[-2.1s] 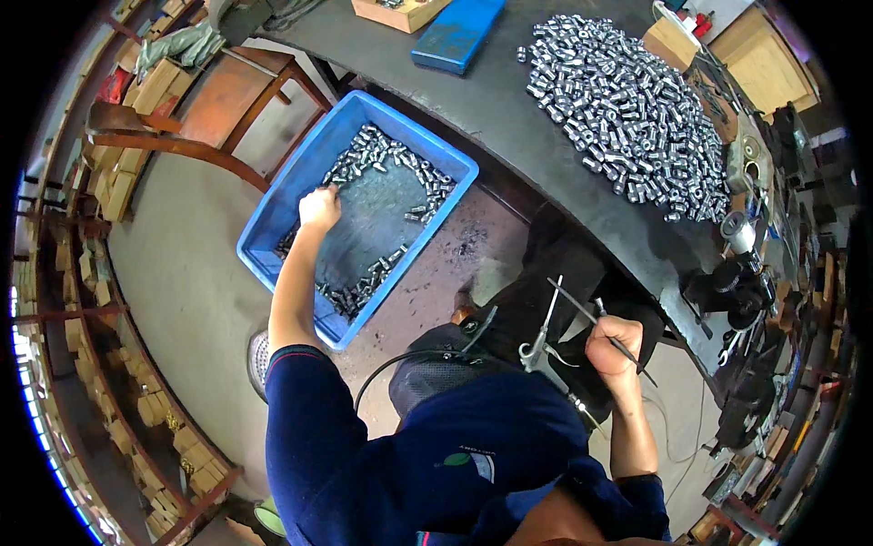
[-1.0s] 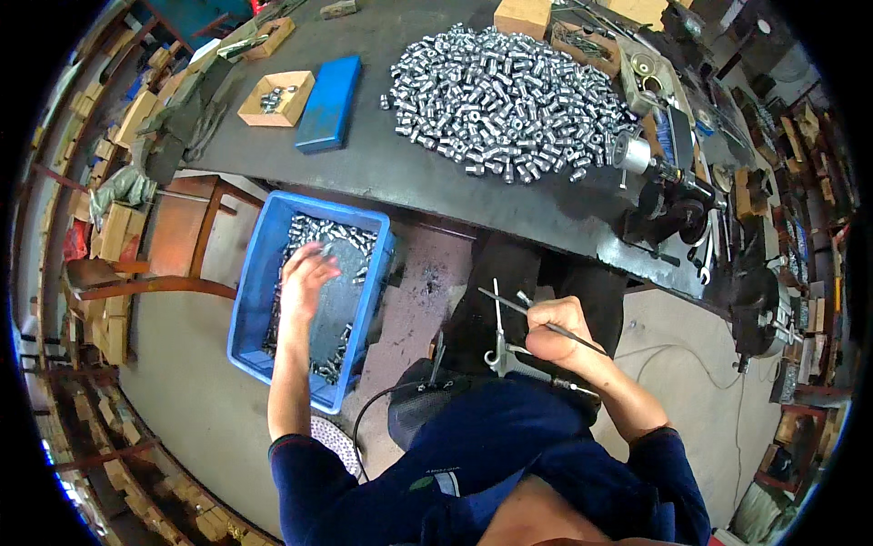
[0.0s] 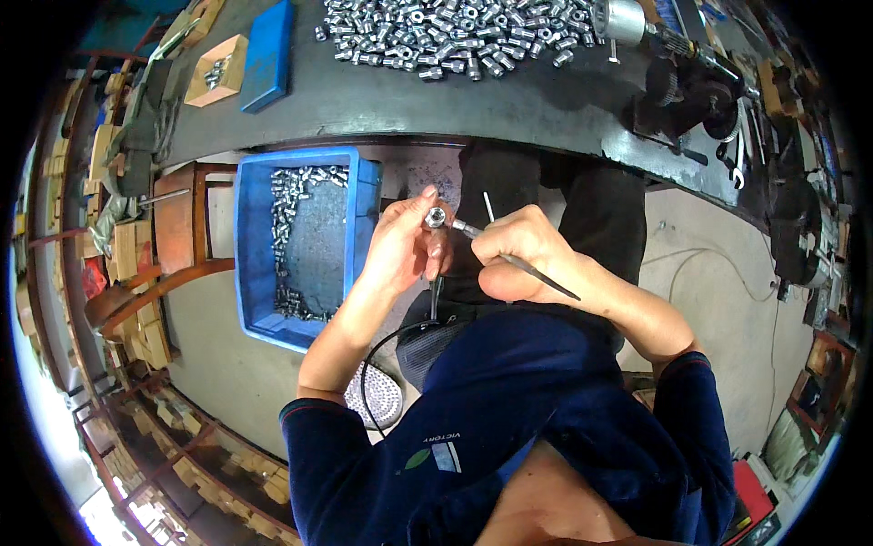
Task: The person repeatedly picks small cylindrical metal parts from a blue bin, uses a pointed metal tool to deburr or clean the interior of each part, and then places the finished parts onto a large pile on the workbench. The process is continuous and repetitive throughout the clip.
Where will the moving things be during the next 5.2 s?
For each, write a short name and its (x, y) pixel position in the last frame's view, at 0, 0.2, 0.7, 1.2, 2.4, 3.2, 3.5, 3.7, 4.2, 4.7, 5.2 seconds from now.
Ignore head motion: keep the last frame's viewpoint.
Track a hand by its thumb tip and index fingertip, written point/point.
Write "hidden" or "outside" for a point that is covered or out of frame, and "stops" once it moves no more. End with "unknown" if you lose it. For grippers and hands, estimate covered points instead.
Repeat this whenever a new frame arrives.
long pointed metal file: (509, 258) (506, 255) (504, 255) (558, 252) (551, 254) (597, 240) (583, 237) (577, 233) (558, 229) (551, 235) (517, 257)
small metal plug gauge: (467, 228) (465, 226) (471, 228) (526, 221) (514, 218) (581, 206) (565, 204) (572, 209) (543, 202) (535, 210) (483, 228)
small cylindrical metal fitting: (435, 217) (436, 217) (441, 214) (420, 198) (417, 187) (482, 42) hidden hidden hidden hidden hidden
small cylindrical metal fitting: hidden hidden hidden hidden hidden hidden hidden hidden hidden (294, 220) (410, 196)
left hand: (424, 186)/(446, 225) (421, 184)/(445, 221) (460, 216)/(460, 202) (423, 204)/(425, 187) (414, 190)/(416, 174) (479, 53)/(477, 34) outside (388, 117)/(377, 135) (286, 235)/(279, 223) (300, 222)/(293, 217) (389, 191)/(410, 180)
right hand: (488, 281)/(517, 261) (489, 279)/(515, 260) (487, 275)/(507, 262) (532, 290)/(572, 267) (530, 289)/(565, 268) (579, 278)/(604, 259) (556, 267)/(590, 256) (563, 253)/(589, 259) (552, 247)/(565, 251) (550, 249)/(562, 253) (500, 284)/(531, 266)

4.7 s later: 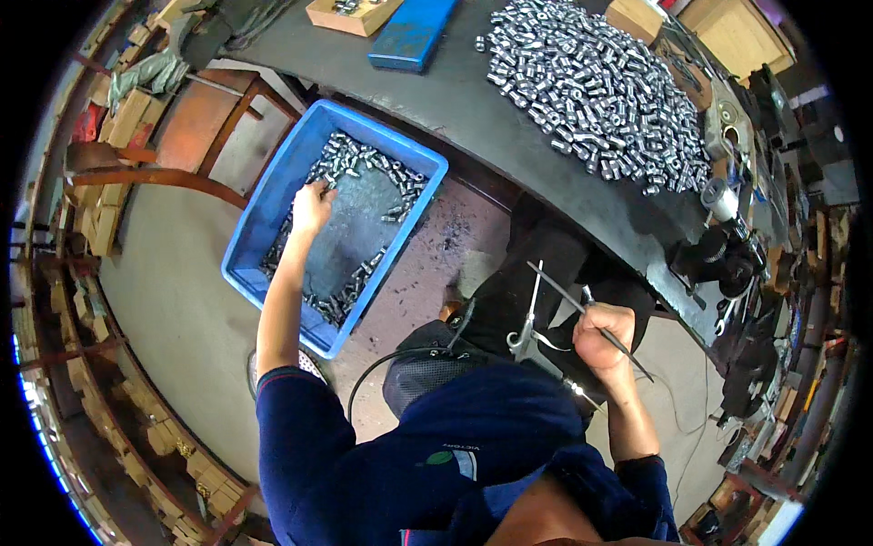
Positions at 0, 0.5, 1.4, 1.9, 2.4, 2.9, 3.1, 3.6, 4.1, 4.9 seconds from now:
long pointed metal file: (592, 319) (582, 328) (577, 325) (586, 326) (620, 348) (576, 301) (616, 325) (612, 327) (598, 313) (592, 303)
small metal plug gauge: (588, 295) (568, 295) (560, 288) (560, 288) (610, 313) (566, 266) (611, 296) (605, 298) (589, 280) (584, 277)
small cylindrical metal fitting: (329, 188) (512, 238) (554, 274) (551, 270) (515, 244) (535, 262) (516, 215) hidden hidden hidden
left hand: (333, 194)/(328, 185) (501, 224)/(516, 224) (560, 288)/(567, 274) (555, 280)/(560, 266) (510, 248)/(524, 232) (543, 270)/(557, 253) (517, 223)/(522, 208) (641, 48)/(631, 57) (570, 258)/(578, 248) (571, 271)/(577, 266)
right hand: (585, 330)/(595, 337) (563, 344)/(587, 339) (560, 337)/(575, 332) (563, 338)/(580, 333) (611, 377)/(616, 358) (555, 313)/(578, 306) (608, 352)/(613, 338) (593, 339)/(612, 343) (578, 323)/(596, 324) (580, 313)/(596, 322)

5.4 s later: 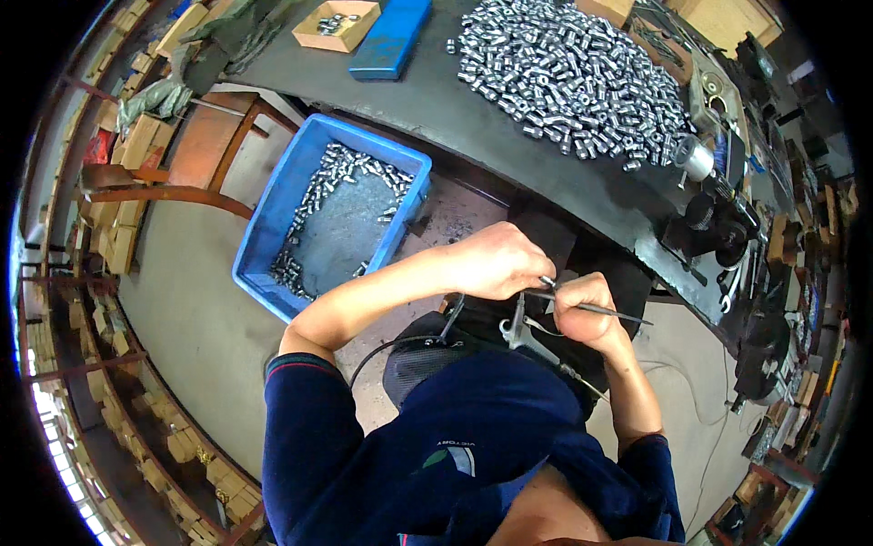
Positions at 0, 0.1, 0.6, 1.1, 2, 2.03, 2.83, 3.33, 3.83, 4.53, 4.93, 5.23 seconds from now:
long pointed metal file: (587, 307) (584, 310) (577, 304) (574, 302) (574, 309) (572, 312) (560, 314) (558, 309) (560, 302) (552, 300) (566, 301) (556, 297)
small metal plug gauge: (548, 283) (547, 288) (558, 283) (556, 281) (549, 281) (549, 282) (533, 273) (535, 270) (536, 268) (530, 267) (545, 263) (536, 260)
small cylindrical metal fitting: hidden hidden hidden hidden (476, 220) (483, 233) (509, 250) (511, 252) (511, 253) (516, 256) (533, 247) (524, 244)
left hand: (538, 289)/(549, 277) (527, 287)/(539, 277) (343, 190)/(347, 193) (345, 176)/(338, 169) (462, 210)/(484, 211) (469, 218)/(491, 222) (497, 244)/(513, 240) (500, 235)/(516, 246) (504, 230)/(519, 247) (530, 249)/(527, 256) (477, 220)/(479, 215) (460, 228)/(470, 211)
right hand: (559, 321)/(581, 313) (558, 326)/(581, 316) (567, 322)/(584, 318) (565, 320)/(582, 317) (561, 331)/(584, 325) (559, 330)/(582, 324) (541, 323)/(565, 315) (542, 324)/(563, 313) (543, 323)/(559, 309) (535, 315)/(554, 308) (543, 312)/(567, 305) (534, 308)/(558, 303)

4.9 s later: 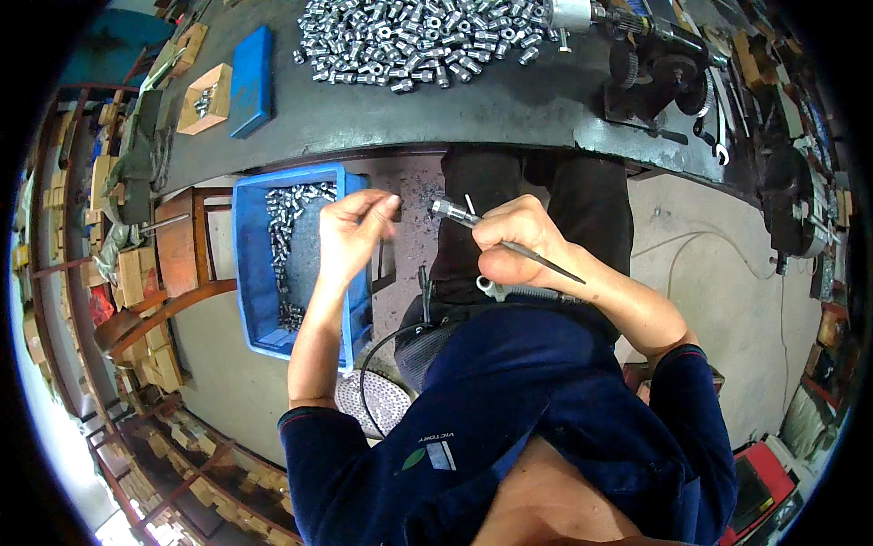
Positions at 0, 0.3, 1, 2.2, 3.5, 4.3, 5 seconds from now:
long pointed metal file: (507, 244) (498, 244) (519, 258) (540, 252) (524, 254) (526, 247) (511, 267)
small metal plug gauge: (464, 217) (457, 217) (486, 229) (506, 224) (503, 234) (504, 226) (471, 240)
small cylindrical metal fitting: (442, 207) (435, 208) (396, 214) (379, 146) hidden hidden hidden
left hand: (391, 205)/(394, 198) (384, 218)/(385, 197) (399, 219)/(397, 200) (390, 146)/(384, 137) (292, 244)/(285, 230) (306, 222)/(300, 213) (388, 217)/(422, 229)
right hand: (485, 268)/(511, 249) (480, 266)/(502, 249) (500, 296)/(539, 263) (519, 291)/(549, 273) (521, 274)/(540, 272) (525, 272)/(541, 266) (494, 289)/(521, 273)

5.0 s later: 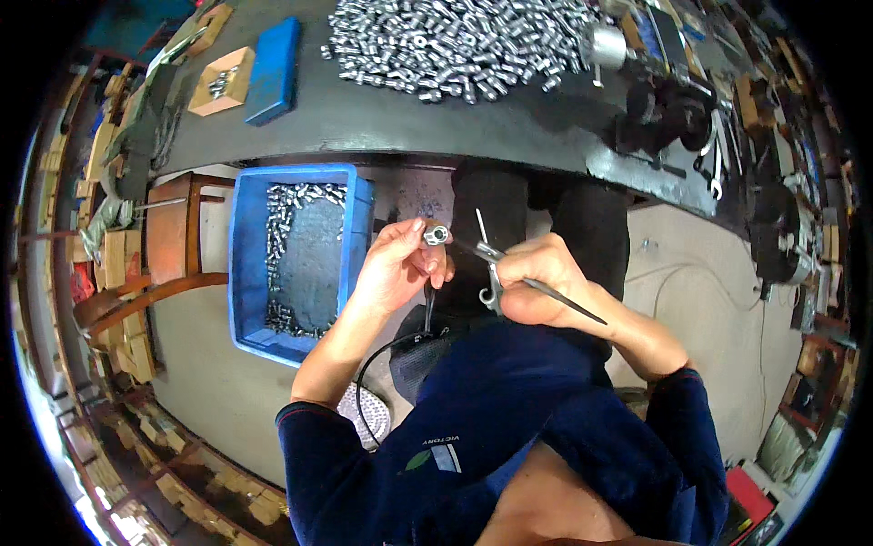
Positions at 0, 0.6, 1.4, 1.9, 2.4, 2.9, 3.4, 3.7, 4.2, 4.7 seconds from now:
long pointed metal file: (527, 280) (508, 280) (515, 262) (509, 259) (507, 259) (541, 259) (541, 268) (500, 245) (538, 260) (556, 233)
small metal plug gauge: (490, 251) (467, 247) (479, 230) (477, 232) (478, 230) (509, 227) (509, 235) (461, 215) (505, 227) (538, 205)
small cylindrical metal fitting: (435, 236) (446, 240) (458, 219) (458, 221) (458, 220) (420, 203) (422, 213) (440, 225) (415, 202) (439, 179)
left hand: (409, 221)/(440, 237) (454, 229)/(445, 257) (369, 191)/(369, 204) (373, 219)/(363, 216) (441, 239)/(445, 206) (437, 210)/(435, 199) (424, 219)/(426, 201) (445, 224)/(445, 209) (414, 207)/(417, 192) (440, 184)/(443, 164)
right hand: (509, 299)/(535, 286) (492, 297)/(510, 284) (486, 283)/(518, 264) (485, 281)/(518, 265) (490, 288)/(517, 265) (514, 283)/(546, 269) (519, 300)/(550, 278) (476, 259)/(503, 247) (518, 292)/(548, 276) (538, 261)/(565, 254)

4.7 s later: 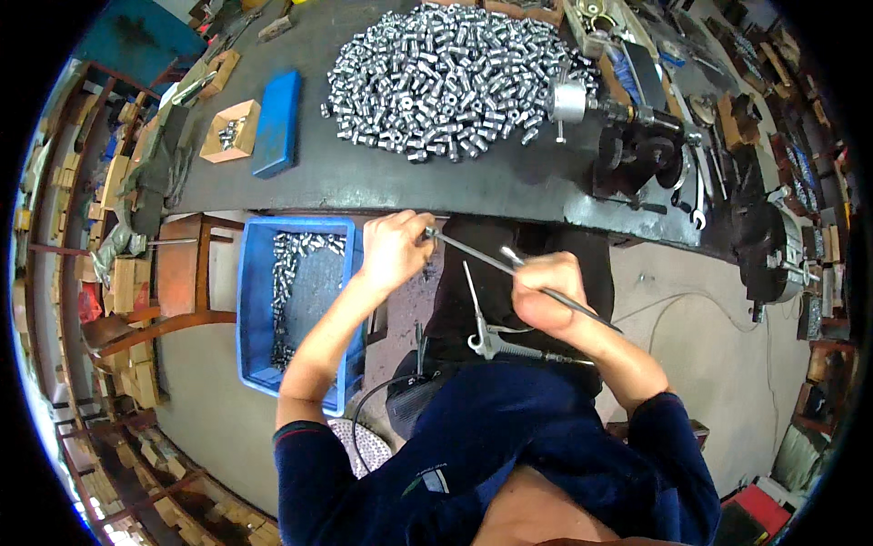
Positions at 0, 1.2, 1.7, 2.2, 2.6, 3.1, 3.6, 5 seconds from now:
long pointed metal file: (529, 280) (512, 307) (519, 306) (522, 309) (527, 315) (492, 324) (488, 329) (487, 309)
small metal plug gauge: (511, 255) (504, 286) (507, 285) (507, 289) (510, 293) (458, 299) (453, 303) (450, 285)
small cylindrical metal fitting: hidden hidden hidden (317, 272) (311, 274) (420, 289) (439, 295) (417, 281)
left hand: (429, 237)/(431, 219) (305, 276)/(302, 273) (310, 250)/(303, 247) (320, 276)/(314, 270) (316, 275)/(312, 275) (406, 270)/(424, 286) (443, 288)/(447, 290) (425, 286)/(425, 269)
right hand: (511, 307)/(540, 299) (509, 319)/(531, 325) (508, 316)/(534, 324) (513, 333)/(529, 331) (519, 332)/(538, 329) (476, 341)/(499, 329) (473, 343)/(489, 331) (467, 328)/(492, 313)

